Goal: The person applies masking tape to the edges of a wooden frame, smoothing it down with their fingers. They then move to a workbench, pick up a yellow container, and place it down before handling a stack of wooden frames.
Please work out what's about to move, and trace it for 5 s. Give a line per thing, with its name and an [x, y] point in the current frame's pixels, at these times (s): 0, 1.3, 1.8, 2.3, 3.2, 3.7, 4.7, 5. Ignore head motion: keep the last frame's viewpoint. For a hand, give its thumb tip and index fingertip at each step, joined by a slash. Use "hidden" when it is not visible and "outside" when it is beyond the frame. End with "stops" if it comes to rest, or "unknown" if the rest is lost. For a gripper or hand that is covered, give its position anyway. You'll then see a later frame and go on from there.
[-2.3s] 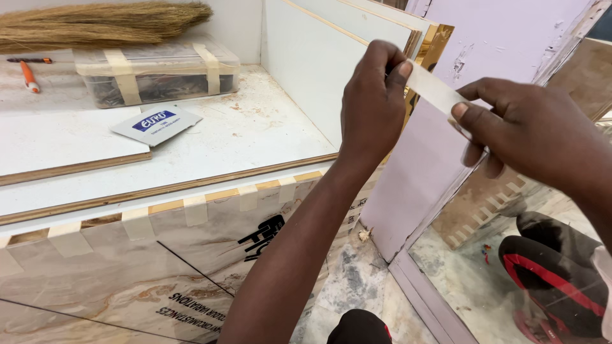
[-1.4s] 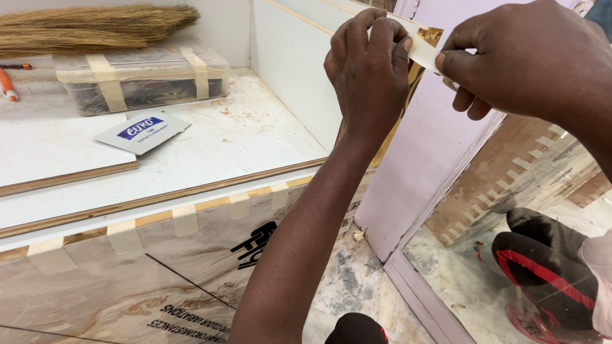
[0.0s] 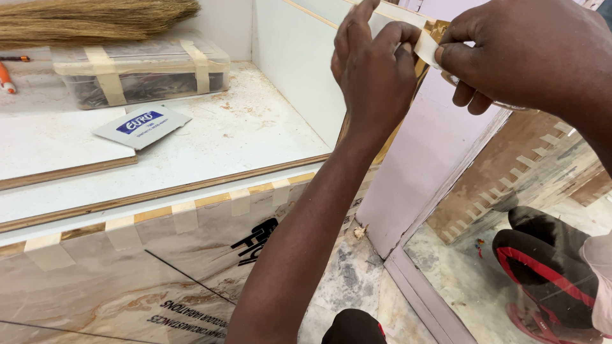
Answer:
masking tape roll: [488, 96] [509, 100] [494, 84] [456, 61] hidden hidden hidden hidden
left hand: [402, 48]/[413, 43] [423, 61]/[411, 44] [427, 61]/[412, 44] [426, 63]/[413, 46] [424, 64]/[411, 45] [412, 68]/[389, 50] [427, 41]/[408, 23] [416, 43]/[409, 48]
right hand: [446, 51]/[456, 71] [466, 50]/[470, 73] [465, 49]/[466, 59] [446, 48]/[447, 49] [425, 34]/[420, 34] [403, 34]/[400, 38] [408, 48]/[380, 50] [411, 41]/[388, 33]

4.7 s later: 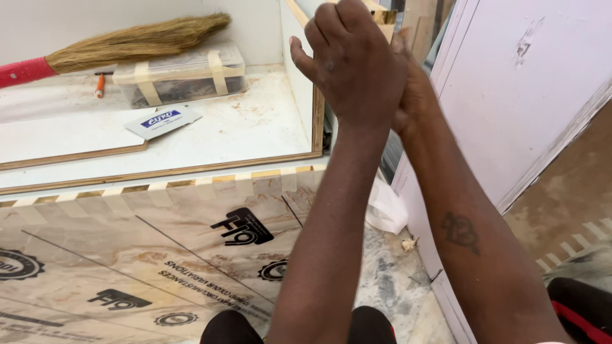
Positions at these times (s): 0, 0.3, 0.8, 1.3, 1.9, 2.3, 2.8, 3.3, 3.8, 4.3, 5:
masking tape roll: hidden hidden hidden [388, 92] [395, 92] [382, 145] [378, 160] [380, 166] [380, 166] [402, 201] [405, 216]
left hand: [399, 29]/[353, 14] [357, 36]/[361, 41] [351, 56]/[363, 34] [376, 43]/[361, 46] [365, 104]/[347, 97] [354, 150]/[331, 134] [343, 163]/[336, 159] [353, 168]/[340, 157] [342, 172]/[337, 159] [331, 162]/[332, 140] [336, 161]/[329, 160]
right hand: [396, 39]/[368, 43] [386, 32]/[373, 25] [383, 32]/[365, 38] [412, 37]/[399, 39] [375, 82]/[400, 64] [356, 145]/[386, 123] [363, 163]/[384, 140] [361, 165]/[387, 153] [364, 167]/[387, 147] [390, 197]/[408, 181] [413, 206]/[416, 192]

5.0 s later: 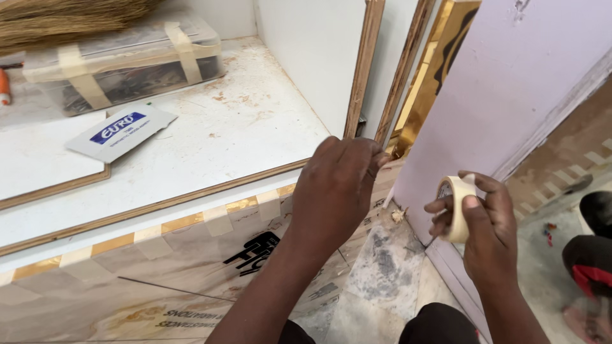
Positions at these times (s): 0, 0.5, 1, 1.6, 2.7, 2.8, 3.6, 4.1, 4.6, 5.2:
masking tape roll: [456, 208] [457, 202] [463, 205] [448, 193] [449, 205] [445, 208] [441, 200] [461, 174] [457, 166] [456, 163]
left hand: [385, 160]/[374, 159] [383, 165]/[386, 148] [380, 176]/[382, 154] [378, 179]/[374, 177] [372, 203]/[369, 200] [401, 217]/[387, 184] [404, 185]/[382, 183] [357, 152]/[364, 145] [374, 148]/[362, 142] [374, 147]/[366, 143]
right hand: [468, 197]/[463, 178] [460, 201]/[463, 181] [463, 205]/[467, 183] [447, 205]/[446, 176] [429, 233]/[455, 165] [425, 237]/[453, 163] [426, 216]/[438, 159] [422, 182]/[430, 162] [413, 185]/[421, 164] [410, 183]/[418, 166]

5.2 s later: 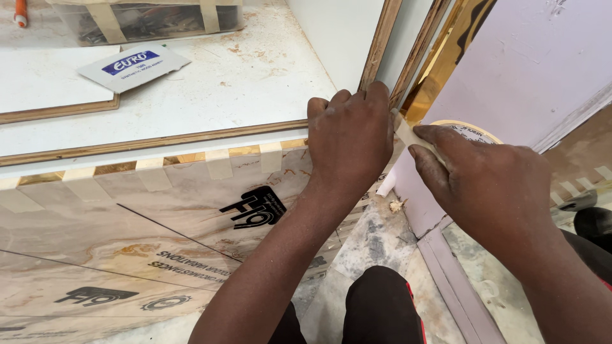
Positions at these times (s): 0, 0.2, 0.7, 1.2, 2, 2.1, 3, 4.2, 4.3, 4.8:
masking tape roll: [463, 137] [462, 136] [462, 137] [475, 135] [460, 128] [458, 125] [440, 103] [459, 126] stops
left hand: [383, 116]/[375, 110] [374, 112]/[373, 98] [389, 108]/[392, 102] [390, 121]/[392, 101] [409, 129]/[388, 104] [413, 130]/[388, 104] [414, 126]/[395, 92] [418, 105]/[405, 98] [420, 110]/[408, 103] [408, 108]/[405, 100]
right hand: [413, 153]/[424, 137] [413, 154]/[423, 139] [416, 155]/[427, 137] [424, 154]/[435, 129] [438, 129]/[437, 122] [433, 127]/[435, 118] [430, 127]/[422, 110] [438, 137]/[444, 129] [438, 136]/[443, 129] [434, 130]/[440, 122]

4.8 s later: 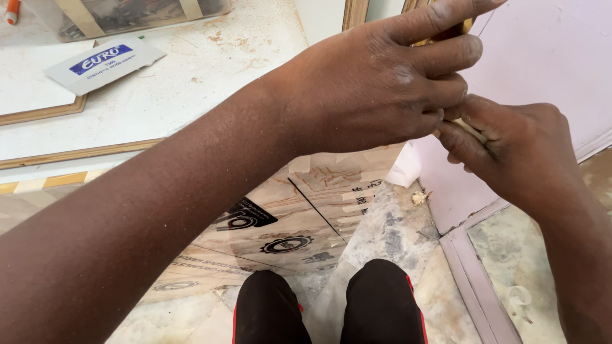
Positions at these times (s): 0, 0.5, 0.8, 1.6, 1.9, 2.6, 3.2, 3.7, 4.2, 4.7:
masking tape roll: [469, 127] [471, 89] hidden hidden hidden hidden hidden [417, 115] [426, 117] [437, 116]
left hand: [402, 107]/[397, 98] [407, 110]/[393, 110] [409, 98]/[395, 105] [416, 108]/[409, 109] [423, 110]/[412, 108] [418, 104]/[412, 101] [406, 100]/[389, 64] [403, 100]/[390, 65] [385, 133]/[363, 103] [382, 140]/[370, 130]
right hand: [439, 131]/[448, 121] [430, 120]/[441, 114] [428, 100]/[431, 98] [416, 84]/[426, 78] [414, 84]/[425, 77] [406, 82]/[419, 77] [394, 85]/[389, 70] [386, 90]/[373, 89] [420, 130]/[449, 80] [407, 134]/[462, 95]

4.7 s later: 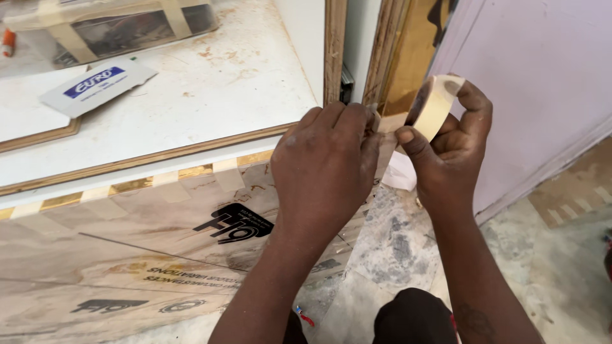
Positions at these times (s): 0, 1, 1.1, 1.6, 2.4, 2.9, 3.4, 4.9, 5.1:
masking tape roll: [430, 110] [430, 124] [429, 121] [425, 121] [418, 125] [418, 127] [422, 128] [419, 133] [423, 133]
left hand: [377, 137]/[364, 128] [384, 136]/[362, 124] [382, 133]/[364, 127] [382, 141]/[357, 123] [380, 103]/[369, 93] [380, 98]/[371, 82] [342, 154]/[354, 123] [353, 148]/[351, 120] [359, 140]/[347, 113]
right hand: [402, 130]/[453, 87] [398, 130]/[450, 93] [398, 132]/[447, 91] [398, 136]/[437, 85] [380, 130]/[439, 90] [381, 131]/[437, 93] [392, 134]/[443, 99] [390, 134]/[441, 109] [395, 131]/[441, 106]

